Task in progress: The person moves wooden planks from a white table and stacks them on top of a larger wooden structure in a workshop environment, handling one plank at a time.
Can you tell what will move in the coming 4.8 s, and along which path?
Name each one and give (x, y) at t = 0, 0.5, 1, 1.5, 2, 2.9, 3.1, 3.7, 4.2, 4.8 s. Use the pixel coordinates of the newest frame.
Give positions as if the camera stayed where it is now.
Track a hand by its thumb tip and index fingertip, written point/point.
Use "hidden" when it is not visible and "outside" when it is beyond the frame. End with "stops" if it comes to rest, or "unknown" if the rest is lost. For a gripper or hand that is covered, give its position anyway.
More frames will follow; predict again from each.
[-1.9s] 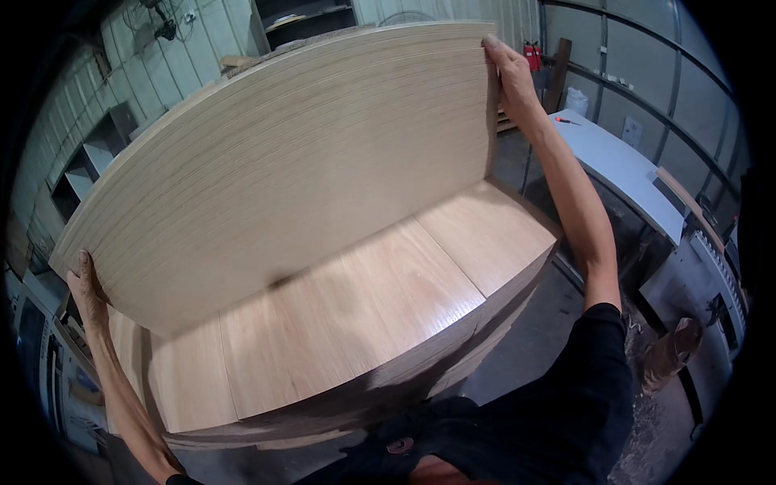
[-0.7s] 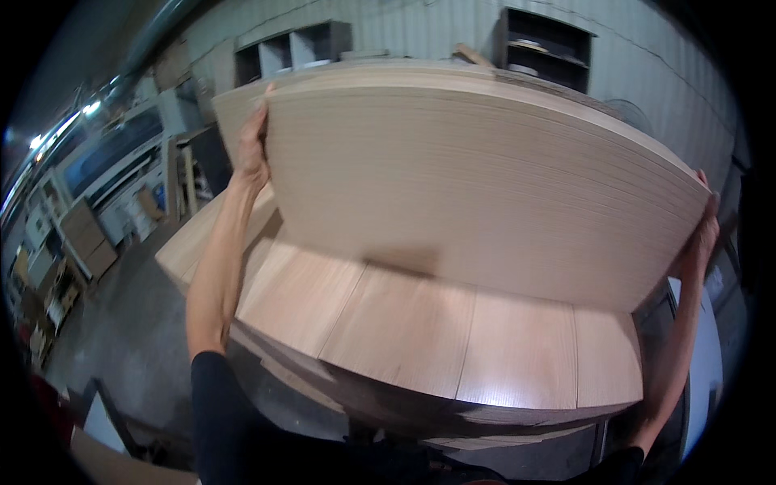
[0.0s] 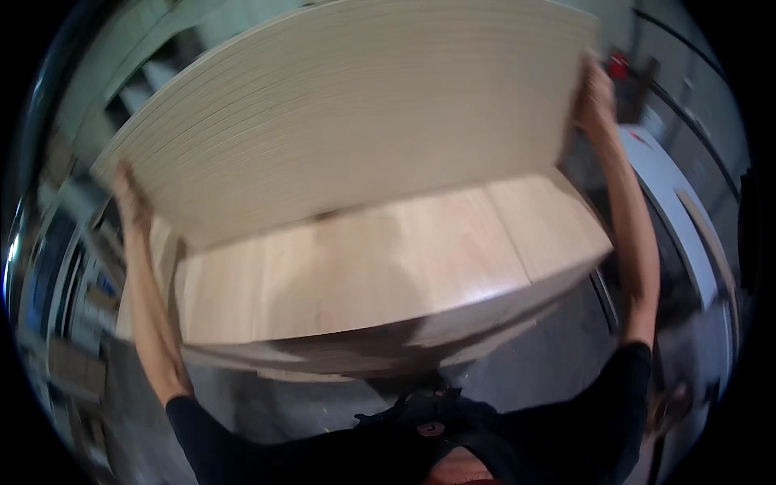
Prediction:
long light oak plank: (708, 242) (708, 242) (708, 242) (708, 242) (708, 242) (708, 242) (708, 242) hidden (708, 242) (685, 233)
left hand: (123, 158)/(133, 148) (135, 157)/(150, 143) (134, 149)/(149, 140) (142, 168)/(154, 164) (476, 337)/(471, 327) (637, 276)/(636, 272) (635, 262)/(634, 258) (645, 223)/(642, 222) (666, 191)/(664, 192) (656, 176)/(655, 176)
right hand: (594, 60)/(579, 57) (593, 56)/(577, 45) (595, 46)/(578, 44) (581, 76)/(565, 70) (591, 339)/(587, 346) (673, 309)/(669, 310) (694, 296)/(690, 295) (713, 276)/(711, 276) (695, 251)/(692, 251) (682, 233)/(678, 238)

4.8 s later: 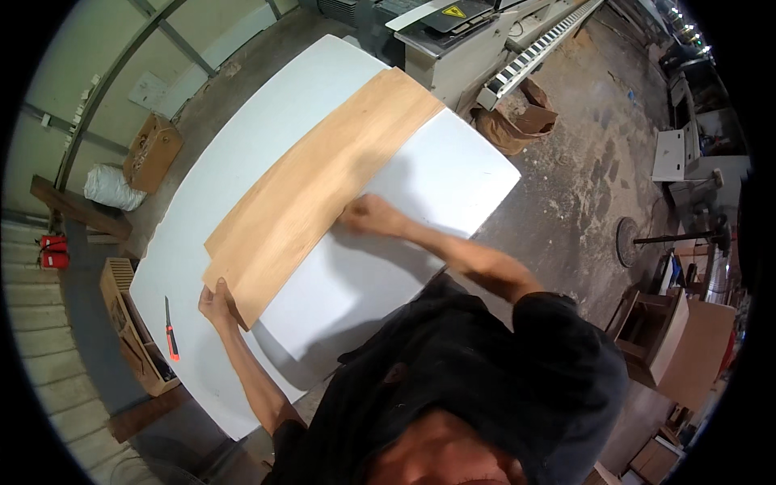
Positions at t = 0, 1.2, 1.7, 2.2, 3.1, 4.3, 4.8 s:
long light oak plank: (325, 188) (609, 342) hidden hidden hidden hidden hidden
left hand: (220, 279)/(217, 276) (342, 289)/(347, 278) (601, 441)/(612, 429) unknown
right hand: (345, 217)/(352, 222) (614, 315)/(609, 289) unknown

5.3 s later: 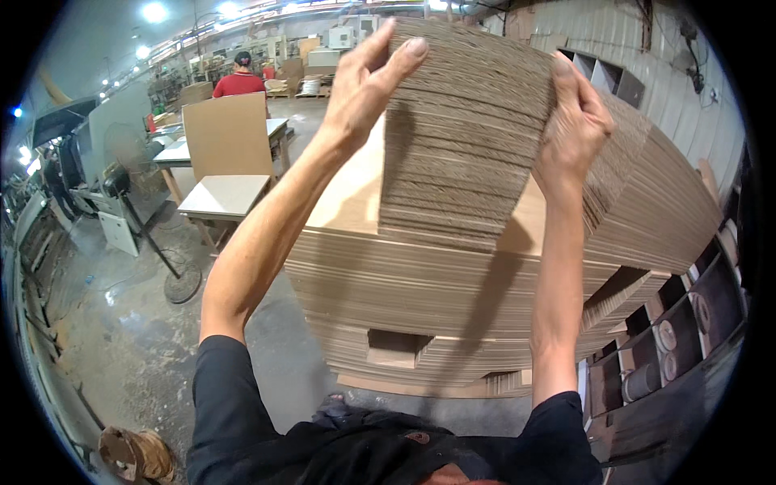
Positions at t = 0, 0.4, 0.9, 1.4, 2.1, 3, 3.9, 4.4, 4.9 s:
left hand: (419, 52)/(376, 33) (404, 50)/(401, 40) (410, 24)/(414, 22) (442, 26)/(424, 3) (361, 309)/(347, 270) outside unknown
right hand: (562, 65)/(559, 60) (604, 91)/(596, 74) (597, 96)/(594, 82) (591, 80)/(587, 73) (378, 330)/(377, 313) outside unknown

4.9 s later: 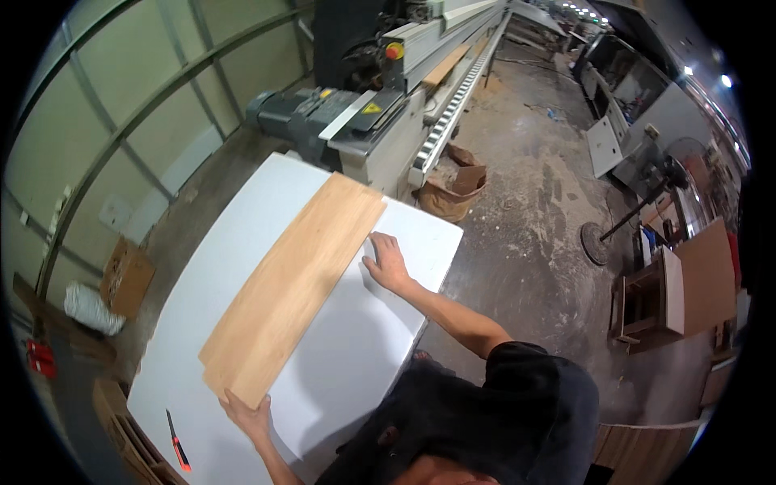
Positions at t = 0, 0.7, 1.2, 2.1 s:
long light oak plank: (301, 291) (294, 268) stops
long light oak plank: (446, 64) (446, 64) (446, 64) (367, 142)
left hand: (265, 402)/(225, 388) (253, 383)/(224, 365) (239, 395)/(221, 395) (272, 398)/(260, 396)
right hand: (367, 259)/(372, 234) (353, 223)/(365, 201) (382, 172)/(391, 167) (379, 139)/(376, 147)

